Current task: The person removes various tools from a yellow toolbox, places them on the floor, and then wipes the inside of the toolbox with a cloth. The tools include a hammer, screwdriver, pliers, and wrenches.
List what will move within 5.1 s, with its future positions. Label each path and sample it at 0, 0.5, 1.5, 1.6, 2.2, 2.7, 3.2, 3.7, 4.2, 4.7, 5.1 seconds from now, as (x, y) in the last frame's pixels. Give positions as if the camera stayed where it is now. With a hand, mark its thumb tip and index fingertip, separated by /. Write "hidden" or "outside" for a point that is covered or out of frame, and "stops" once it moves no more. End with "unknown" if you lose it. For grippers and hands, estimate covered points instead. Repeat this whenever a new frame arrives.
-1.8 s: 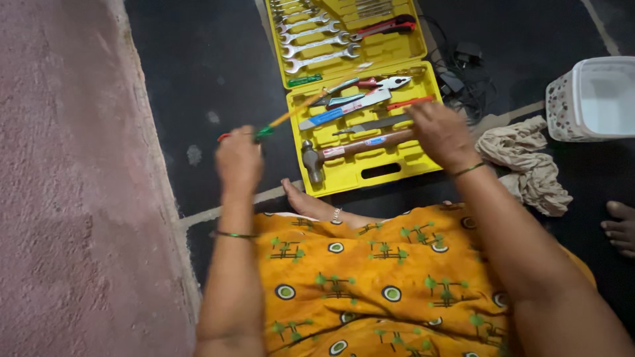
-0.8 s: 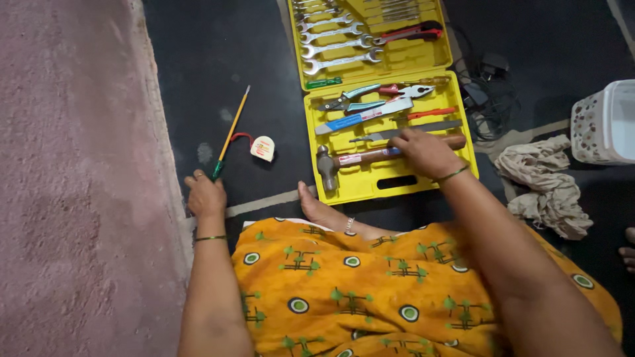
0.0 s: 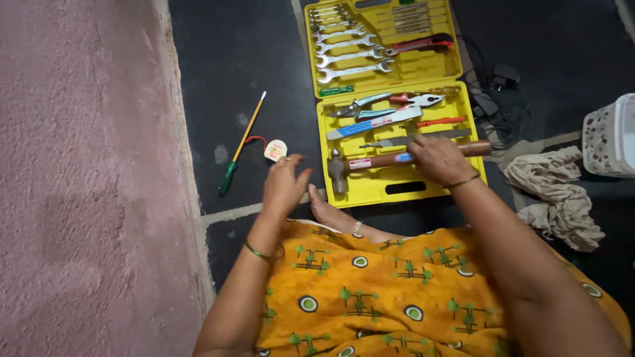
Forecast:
wooden-handled hammer: (407, 157) (394, 151) (227, 150) (224, 152) (202, 158) (209, 165) (206, 174) stops
flat metal file: (416, 139) (416, 139) (416, 139) (416, 139) (416, 139) (416, 139) (416, 139) (416, 139) (416, 139) (431, 142) (432, 141)
left hand: (309, 170)/(301, 158) (364, 187)/(359, 180) (237, 158)/(232, 155) (234, 161)/(230, 158) (212, 158)/(202, 156) (212, 163)/(204, 161) (268, 150)/(258, 132) (377, 179)/(372, 143) (371, 158)/(367, 155) (369, 155)/(372, 155) (368, 155)/(372, 151)
right hand: (418, 158)/(415, 154) (405, 163)/(403, 147) (418, 178)/(418, 159) (418, 176)/(418, 159) (439, 148)/(429, 130) (418, 149)/(417, 137) (427, 147)/(422, 135) (425, 148)/(420, 139) (420, 149)/(424, 143) (459, 142)/(449, 127) (466, 146)/(460, 134)

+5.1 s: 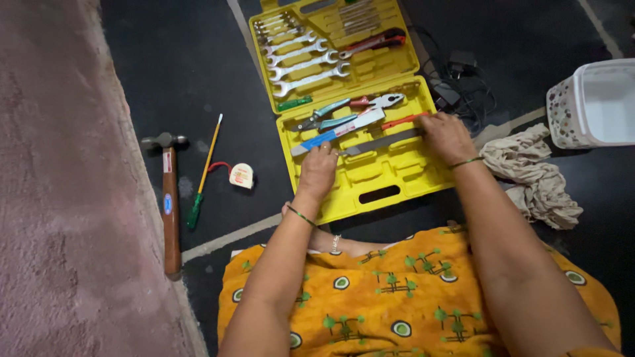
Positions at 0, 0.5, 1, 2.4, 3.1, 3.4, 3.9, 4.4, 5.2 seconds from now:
flat metal file: (384, 141) (384, 140) (359, 133) (224, 134) stops
blue and white blade packet: (338, 132) (338, 132) (338, 132) (338, 132) (345, 139) (324, 137) (204, 155) (205, 162) (198, 168)
left hand: (330, 158)/(334, 154) (327, 156)/(331, 150) (304, 153)/(303, 150) (249, 156)/(243, 156) (323, 166)/(307, 123) (294, 152)/(295, 146) (207, 173)/(198, 173) (204, 180)/(196, 174) (362, 191)/(351, 149)
right hand: (425, 135)/(418, 124) (429, 138)/(422, 123) (430, 120)/(427, 113) (380, 126)/(373, 119) (392, 128)/(391, 127) (359, 141)/(356, 115) (385, 139)/(380, 133) (387, 139)/(375, 128) (428, 133)/(424, 121)

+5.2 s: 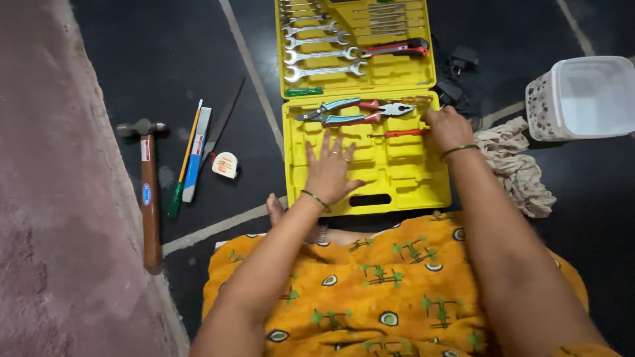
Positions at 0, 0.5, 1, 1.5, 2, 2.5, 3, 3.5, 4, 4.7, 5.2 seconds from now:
thin red screwdriver: (406, 133) (406, 133) (406, 133) (408, 134) (408, 135) (410, 135) (411, 134) (424, 110) (420, 122) (291, 173) (213, 216)
left hand: (363, 186)/(353, 144) (383, 199)/(374, 164) (382, 201)/(373, 165) (381, 201)/(373, 164) (379, 200)/(374, 163) (378, 200)/(375, 162) (375, 200)/(373, 163) (376, 198)/(374, 162) (383, 174)/(374, 145) (309, 159)/(307, 155) (217, 220)/(212, 218)
right hand: (427, 132)/(425, 120) (424, 129)/(428, 127) (425, 128)/(426, 125) (423, 131)/(428, 124) (426, 129)/(427, 126) (424, 128)/(425, 124) (425, 131)/(424, 129) (435, 105)/(440, 104) (416, 131)/(426, 127) (335, 164)/(336, 155) (380, 111)/(372, 103)

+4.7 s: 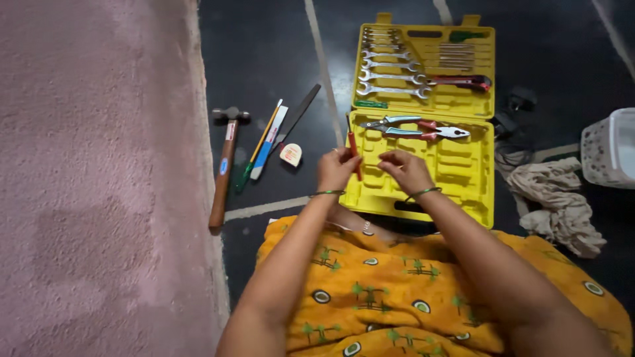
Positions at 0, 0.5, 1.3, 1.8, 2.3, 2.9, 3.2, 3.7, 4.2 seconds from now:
thin red screwdriver: (353, 148) (268, 190) (264, 184) (265, 189) stops
teal-handled wire stripper: (391, 126) (391, 126) (379, 121) (323, 137) (268, 170) (240, 231) (243, 231) (246, 225) (246, 225)
amber tester screwdriver: (468, 125) (468, 125) (468, 125) (468, 125) (468, 125) (468, 125) (468, 125) (468, 125) (443, 120)
left hand: (359, 157)/(357, 154) (266, 199)/(262, 197) (267, 190)/(260, 187) (318, 153)/(323, 153) (265, 178)/(263, 181) (236, 238)/(232, 241) (240, 238)/(234, 239) (346, 188)/(342, 167) (345, 197)/(346, 173)
right hand: (381, 165)/(382, 159) (427, 132)/(421, 124) (396, 134)/(401, 131) (352, 146)/(348, 150) (380, 143)/(379, 135) (411, 133)/(414, 124) (416, 140)/(417, 126) (416, 137)/(419, 124) (447, 123)/(439, 122)

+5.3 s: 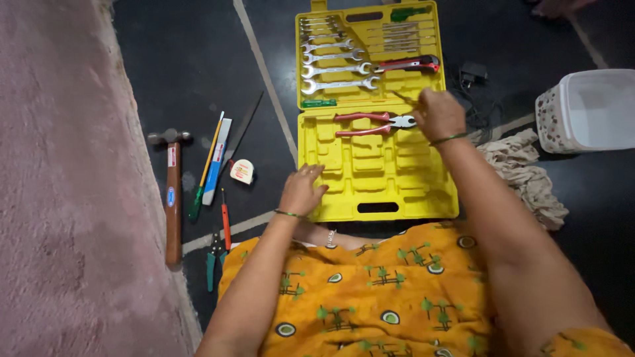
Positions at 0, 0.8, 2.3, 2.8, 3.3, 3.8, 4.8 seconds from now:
amber tester screwdriver: (408, 100) hidden (210, 213) stops
red-handled pliers: (382, 123) (382, 123) (374, 125) (372, 125) (373, 127) (372, 125) (404, 68)
left hand: (326, 187)/(322, 166) (225, 187)/(219, 194) (348, 213)/(344, 179) stops
right hand: (414, 111)/(422, 104) (385, 125)/(385, 114) (383, 136)/(389, 124) (382, 137)/(387, 125) (379, 137)/(375, 130) (380, 131)/(372, 125) (418, 74)/(422, 65)

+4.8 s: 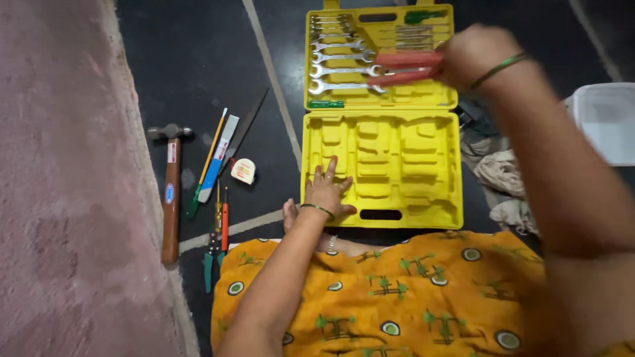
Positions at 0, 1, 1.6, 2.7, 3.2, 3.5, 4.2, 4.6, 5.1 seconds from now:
red-handled pliers: (427, 67) (321, 187) (236, 184) (245, 198) (239, 195) stops
yellow toolbox: (381, 111) (381, 111) (381, 111) (381, 111) (381, 111) (381, 111) (370, 108) (367, 103) (373, 100)
left hand: (354, 213)/(352, 177) (287, 167)/(312, 136) (192, 170)/(208, 173) (209, 192)/(210, 187) (204, 176)/(191, 183) (258, 150)/(243, 140) (304, 159)/(299, 152) (300, 156)/(291, 151) (307, 159)/(299, 150)
right hand: (438, 75)/(443, 65) (314, 208)/(308, 198) (368, 121)/(368, 114) (322, 120)/(333, 110) (313, 107)/(321, 103) (314, 105)/(325, 99) (434, 131)/(453, 115) (447, 141)/(453, 115) (475, 144)/(489, 112)

